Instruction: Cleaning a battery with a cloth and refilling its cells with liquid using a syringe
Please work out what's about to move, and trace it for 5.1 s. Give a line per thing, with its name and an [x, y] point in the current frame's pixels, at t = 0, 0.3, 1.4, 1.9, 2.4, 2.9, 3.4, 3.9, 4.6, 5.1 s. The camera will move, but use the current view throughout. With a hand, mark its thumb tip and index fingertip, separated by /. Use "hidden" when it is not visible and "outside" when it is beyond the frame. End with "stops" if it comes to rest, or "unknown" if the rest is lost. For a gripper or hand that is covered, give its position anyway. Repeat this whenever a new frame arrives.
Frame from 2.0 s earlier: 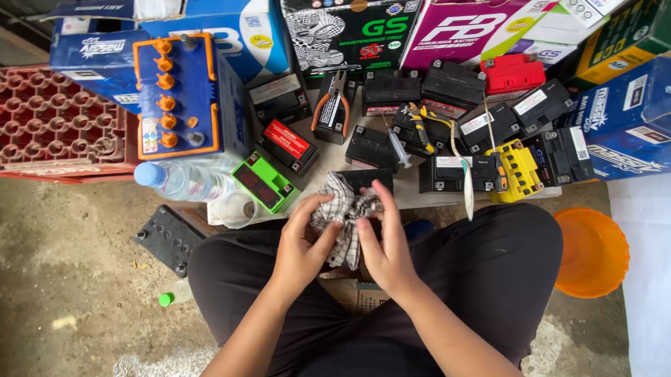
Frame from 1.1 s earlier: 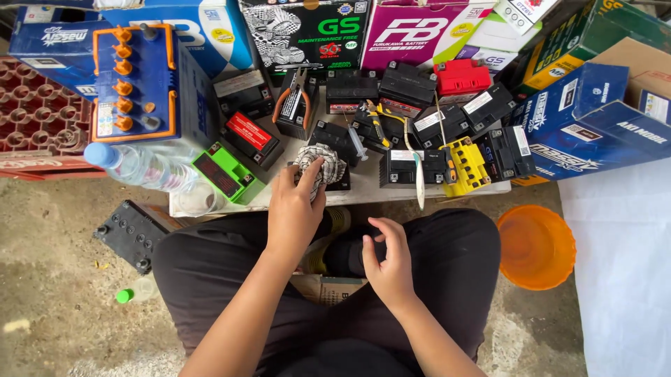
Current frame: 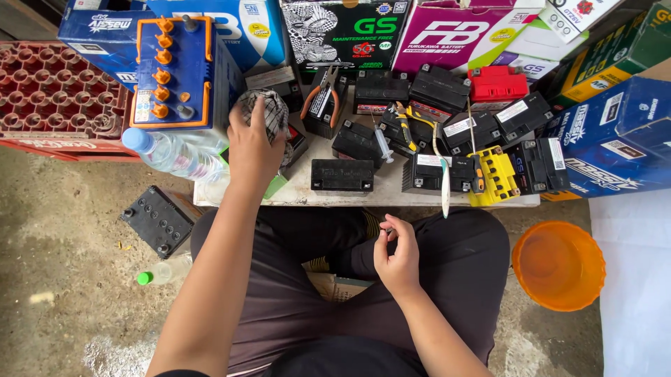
checkered cloth: [264, 117] [265, 134] stops
clear plastic syringe: [384, 146] [384, 146] [389, 144] [375, 147] [366, 145] stops
black battery with red and white side label: [381, 92] [381, 92] [381, 92] [381, 92] [381, 92] [380, 89] [382, 84] [385, 65] [356, 172] [358, 184]
left hand: [283, 137]/[259, 99] [354, 164]/[333, 130] [357, 164]/[352, 151] [357, 163]/[352, 151] [357, 160]/[352, 158] [355, 156]/[352, 154] [356, 155]/[353, 153] [353, 158]/[346, 134] [350, 209]/[313, 155] [345, 214]/[327, 156]
right hand: [385, 230]/[386, 214] [384, 229]/[387, 212] [388, 162]/[391, 142] [381, 161]/[382, 142] [386, 110]/[387, 83] [371, 115]/[373, 69] [374, 109]/[374, 66] [381, 93]/[376, 39] [356, 202]/[342, 145] [348, 210]/[336, 153]

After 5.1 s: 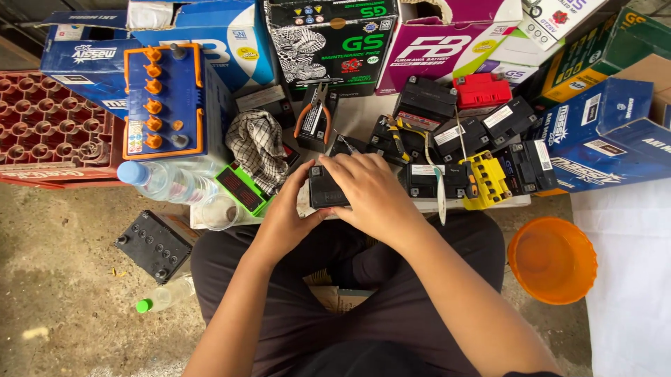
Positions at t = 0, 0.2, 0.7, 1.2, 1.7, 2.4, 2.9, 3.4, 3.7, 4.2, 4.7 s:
long screwdriver with black and orange handle: [462, 147] [462, 147] [462, 147] [462, 152] [503, 174] [401, 232] [400, 247] [411, 243] [417, 239] [400, 244] [401, 244]
left hand: [333, 216]/[311, 159] [331, 214]/[308, 158] [320, 192]/[295, 152] [328, 185]/[317, 152] [324, 186]/[319, 155] [326, 177]/[322, 145] [338, 179]/[331, 148] [336, 175]/[326, 153] [346, 167]/[334, 145] [347, 166]/[337, 158] [329, 149]/[340, 153]
right hand: [336, 212]/[320, 155] [338, 213]/[354, 161] [471, 180]/[486, 169] [471, 187]/[481, 172] [518, 230]/[528, 204] [404, 280]/[405, 251] [404, 286]/[407, 257] [419, 279]/[419, 248] [429, 269]/[423, 242] [410, 282]/[404, 247] [410, 282]/[404, 247]

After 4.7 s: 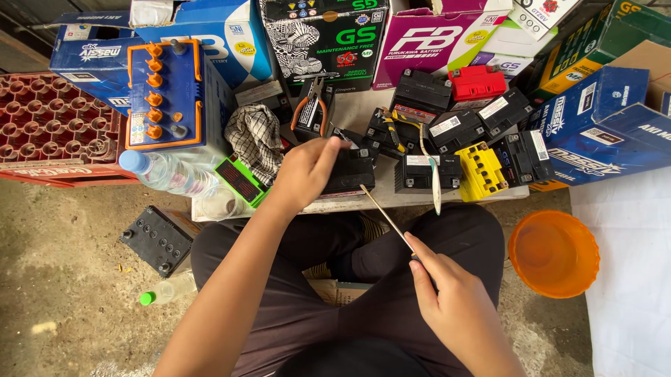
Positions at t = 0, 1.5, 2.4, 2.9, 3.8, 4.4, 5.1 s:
left hand: [336, 141]/[346, 147] [337, 202]/[320, 151] stops
right hand: [414, 271]/[408, 238] [393, 270]/[396, 242] [399, 267]/[400, 236] [404, 267]/[403, 233] [391, 267]/[395, 237] stops

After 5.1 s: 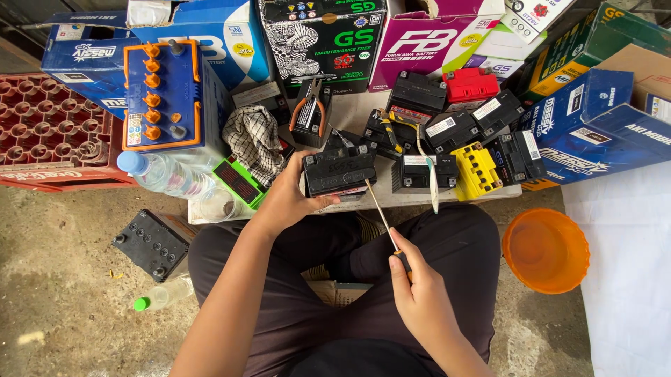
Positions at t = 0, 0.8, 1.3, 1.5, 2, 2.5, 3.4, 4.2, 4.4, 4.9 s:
long screwdriver with black and orange handle: [390, 235] [395, 237] [383, 236] [384, 235] [382, 234] [390, 233] [380, 228] [376, 218] [381, 222] [396, 236]
right hand: [390, 265]/[392, 234] [393, 265]/[394, 232] [385, 261]/[381, 231] [385, 260]/[381, 230] [385, 259]/[380, 228] [394, 257]/[386, 229] [389, 246]/[375, 223] [387, 236]/[372, 217] [391, 238]/[376, 220] [402, 261]/[396, 241]

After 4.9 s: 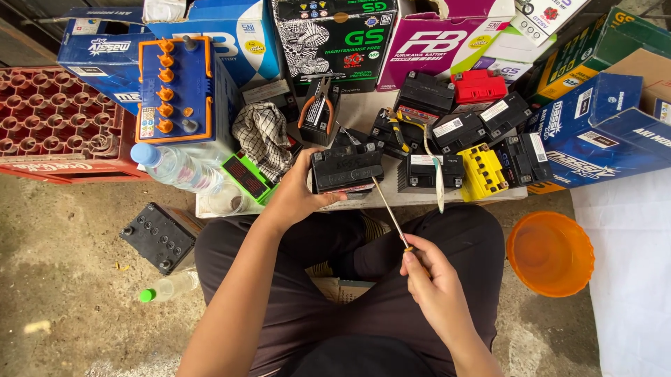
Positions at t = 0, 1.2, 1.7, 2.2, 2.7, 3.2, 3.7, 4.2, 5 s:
long screwdriver with black and orange handle: [402, 235] [386, 232] [375, 239] [380, 237] [379, 239] [376, 237] [383, 236] [374, 240] [381, 238]
right hand: [406, 259]/[401, 239] [393, 265]/[384, 234] [377, 270]/[377, 241] [384, 269]/[382, 239] [381, 269]/[380, 239] [379, 269]/[378, 239] [388, 266]/[385, 237] [374, 269]/[375, 243] [385, 270]/[382, 240]

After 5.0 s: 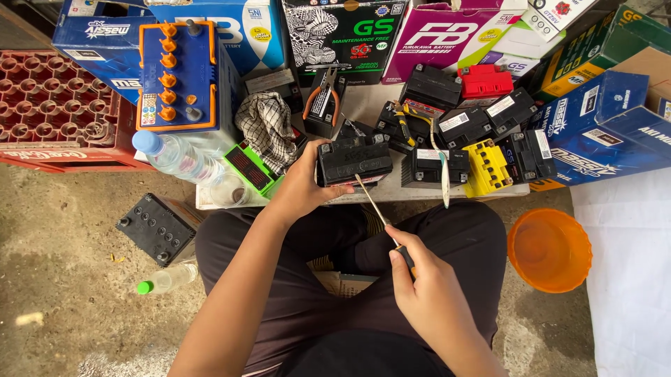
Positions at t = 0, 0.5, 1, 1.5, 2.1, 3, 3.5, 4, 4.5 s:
long screwdriver with black and orange handle: [388, 228] [381, 231] [398, 225] [384, 229] [396, 224] [385, 229] [400, 221] [398, 221] [393, 223]
right hand: [392, 260]/[389, 231] [384, 259]/[381, 234] [404, 251]/[397, 223] [386, 257]/[383, 231] [402, 250]/[396, 222] [390, 255]/[384, 226] [405, 249]/[399, 219] [402, 245]/[395, 218] [398, 241]/[388, 215]

